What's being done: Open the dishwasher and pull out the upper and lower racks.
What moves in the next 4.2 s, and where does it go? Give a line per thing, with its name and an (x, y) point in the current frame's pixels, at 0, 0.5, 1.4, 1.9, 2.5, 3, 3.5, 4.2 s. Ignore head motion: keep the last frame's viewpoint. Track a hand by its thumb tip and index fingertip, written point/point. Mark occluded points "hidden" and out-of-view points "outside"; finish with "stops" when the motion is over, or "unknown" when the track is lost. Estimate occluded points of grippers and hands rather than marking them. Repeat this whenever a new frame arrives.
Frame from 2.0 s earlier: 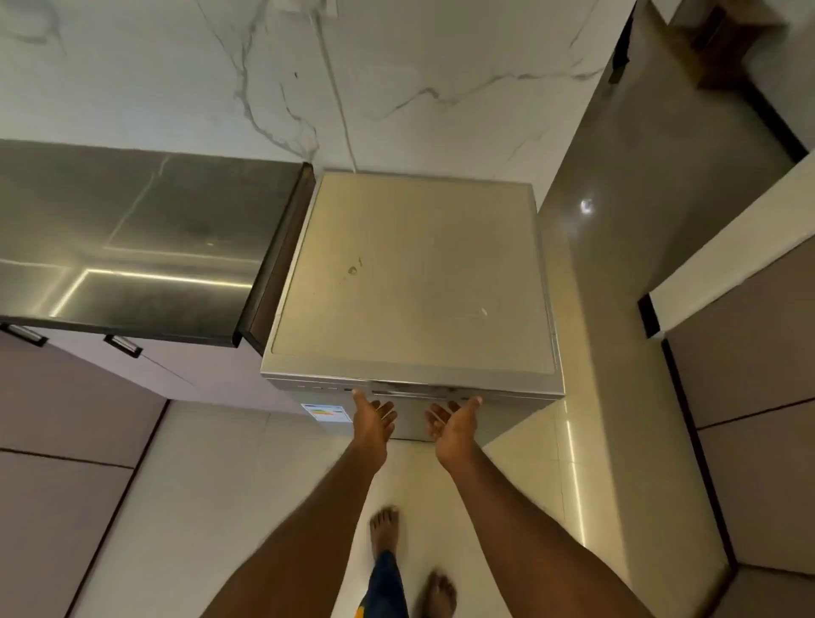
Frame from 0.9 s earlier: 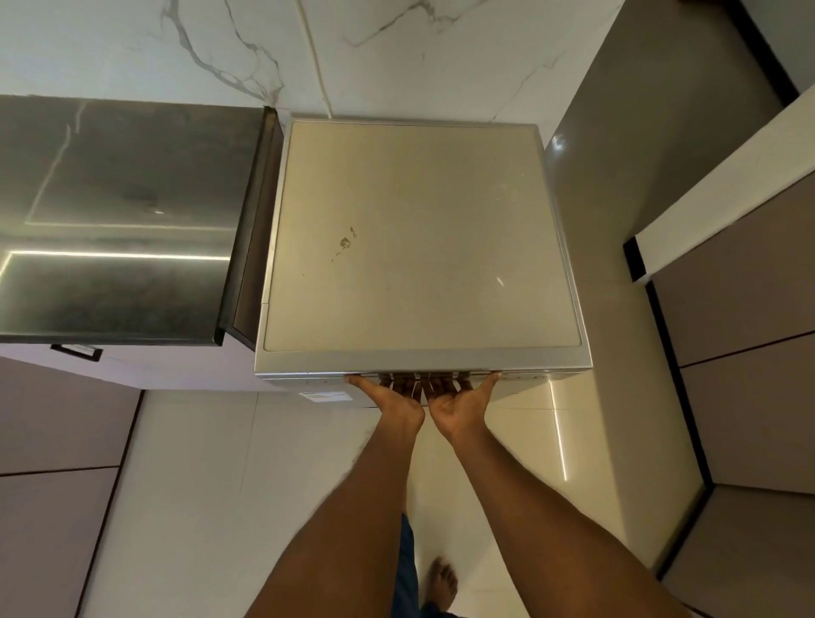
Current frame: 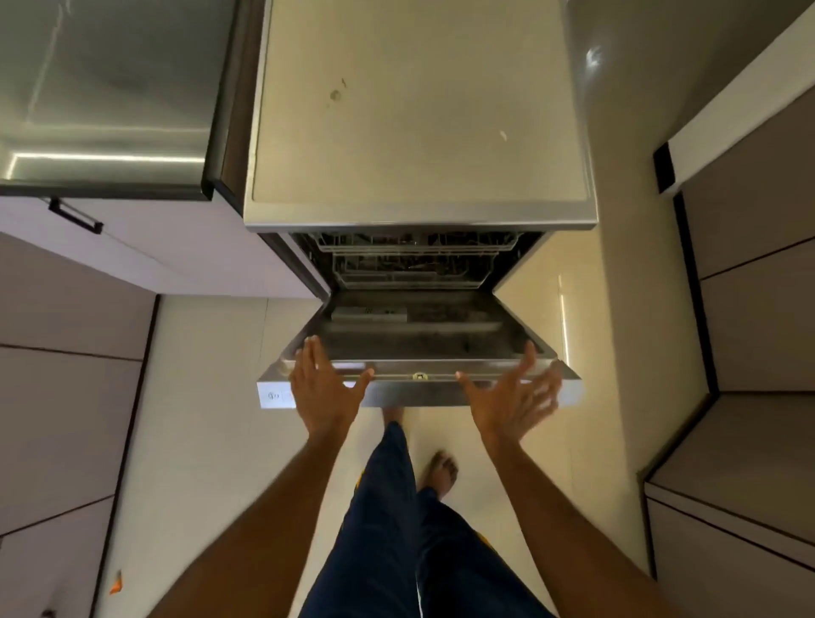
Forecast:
steel dishwasher door: (418, 344) (416, 369) (412, 383) (412, 379) (412, 376) (412, 392) stops
wire dishwasher rack with plates: (414, 271) (414, 271) (414, 271) (414, 271) (414, 271) (414, 271) (409, 260) (412, 292)
left hand: (372, 369)/(313, 345) (375, 412)/(357, 396) (375, 510)/(363, 467) (377, 495)/(368, 464) (375, 480)/(367, 463) (370, 369)/(365, 350) (402, 297)/(407, 272) (396, 353)/(399, 353)
right hand: (458, 371)/(523, 350) (450, 405)/(460, 395) (430, 509)/(442, 465) (426, 504)/(436, 460) (425, 473)/(437, 451) (426, 366)/(434, 348) (426, 289)/(426, 266) (427, 352)/(426, 355)

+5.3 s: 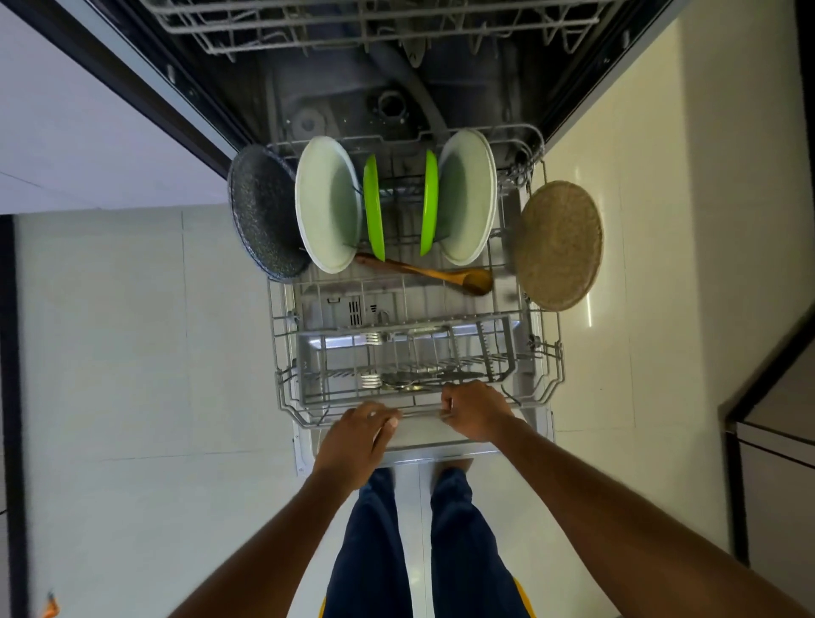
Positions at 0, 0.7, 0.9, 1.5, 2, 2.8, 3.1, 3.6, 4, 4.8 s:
wire dishwasher rack with cups and bowls: (382, 19) (382, 19) (382, 19) outside (396, 19) (398, 56) (403, 67) (411, 139) (415, 199) (414, 236)
left hand: (392, 420)/(398, 413) (380, 411)/(401, 407) (336, 260)/(337, 221) (267, 50)/(257, 73) (281, 204)/(286, 234) (299, 280)/(312, 260) (303, 290)/(320, 263) (336, 331)/(331, 332) (342, 411)/(336, 391) (335, 438)/(332, 424)
right hand: (441, 418)/(446, 411) (428, 407)/(427, 392) (465, 213)/(465, 191) (488, 19)/(520, 59) (529, 165)/(547, 198) (494, 235)/(505, 284) (495, 256)/(524, 298) (503, 330)/(536, 367) (510, 410)/(555, 458) (507, 434)/(538, 465)

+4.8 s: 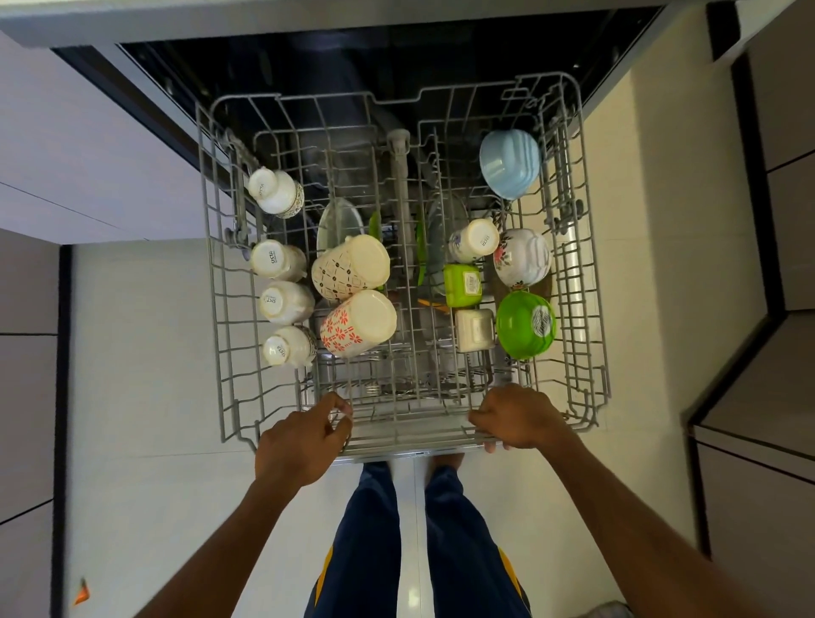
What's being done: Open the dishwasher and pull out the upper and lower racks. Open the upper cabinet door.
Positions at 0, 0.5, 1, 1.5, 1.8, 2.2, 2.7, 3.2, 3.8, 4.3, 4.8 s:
wire dishwasher rack with cups and bowls: (402, 268) (410, 285) stops
left hand: (345, 413)/(343, 405) (339, 415)/(321, 389) (94, 127)/outside unknown
right hand: (472, 413)/(496, 437) (486, 384)/(498, 350) (480, 77)/outside unknown

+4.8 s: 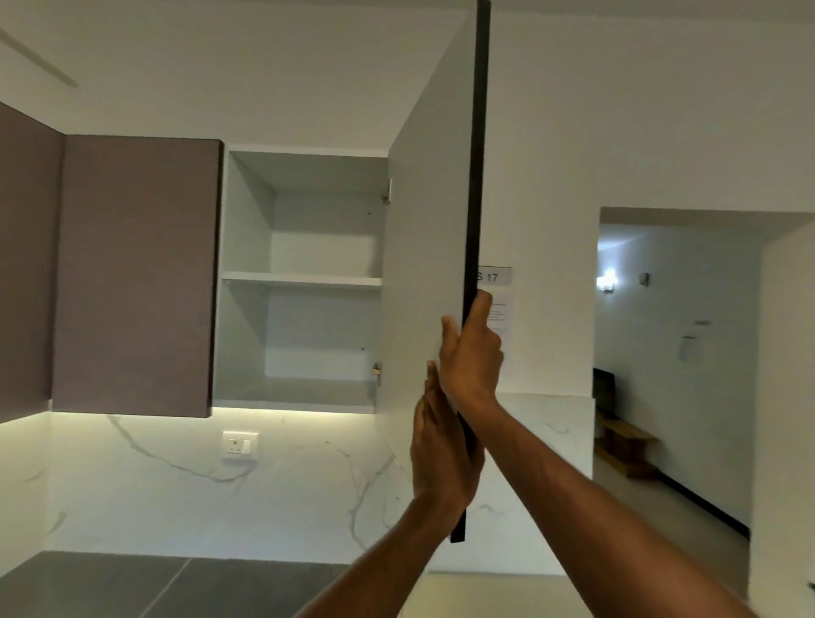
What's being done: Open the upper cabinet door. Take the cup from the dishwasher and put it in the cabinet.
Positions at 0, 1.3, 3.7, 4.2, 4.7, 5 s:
cream mug with lattice pattern: outside outside hidden (209, 301) (240, 251) (261, 253)
mug with red flowers: outside outside outside (265, 306) (292, 250) (295, 255)
left hand: (436, 402)/(444, 390) outside unknown
right hand: (448, 316)/(475, 293) outside outside (239, 307)/(275, 284) (276, 247)/(307, 238) (278, 251)/(308, 247)

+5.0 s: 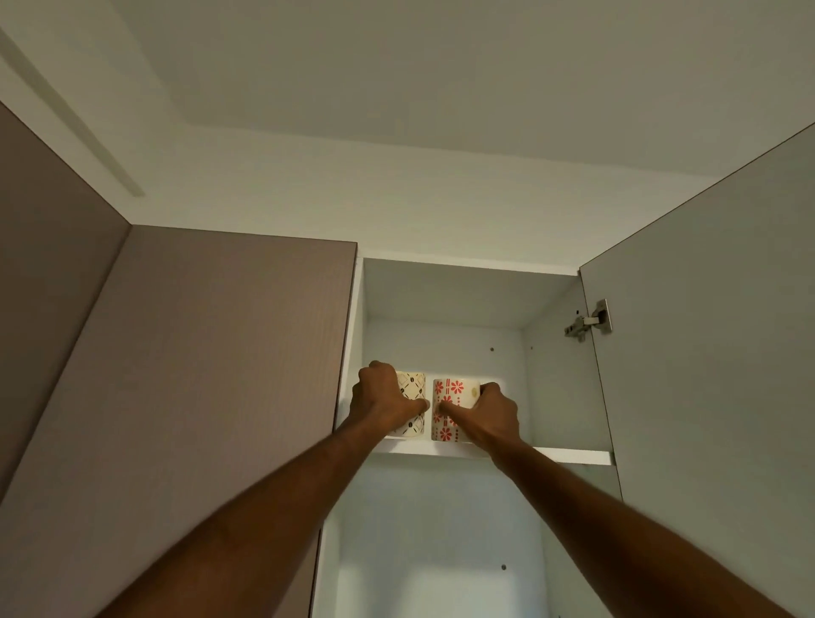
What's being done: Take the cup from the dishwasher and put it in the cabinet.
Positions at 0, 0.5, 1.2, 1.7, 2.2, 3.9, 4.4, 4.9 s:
cream mug with lattice pattern: (404, 404) (386, 407) stops
left hand: (428, 404)/(392, 383) (409, 432)/(368, 400) (431, 454)/(396, 410) outside unknown
right hand: (436, 403)/(472, 396) (432, 412)/(470, 414) (478, 467)/(508, 420) outside unknown

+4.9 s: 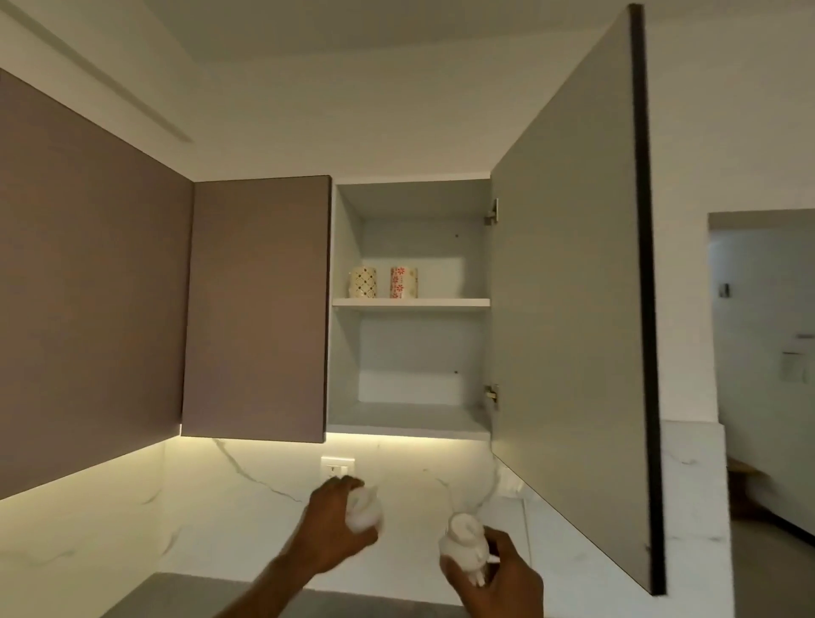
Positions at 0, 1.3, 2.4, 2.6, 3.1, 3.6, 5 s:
small white cup: hidden (392, 410) hidden hidden hidden hidden (353, 430)
small white cup: hidden (364, 406) hidden hidden hidden hidden (324, 427)
small white cup: hidden hidden outside outside outside outside (574, 545)
small white cup with patterned rim: outside outside outside outside outside outside (466, 526)

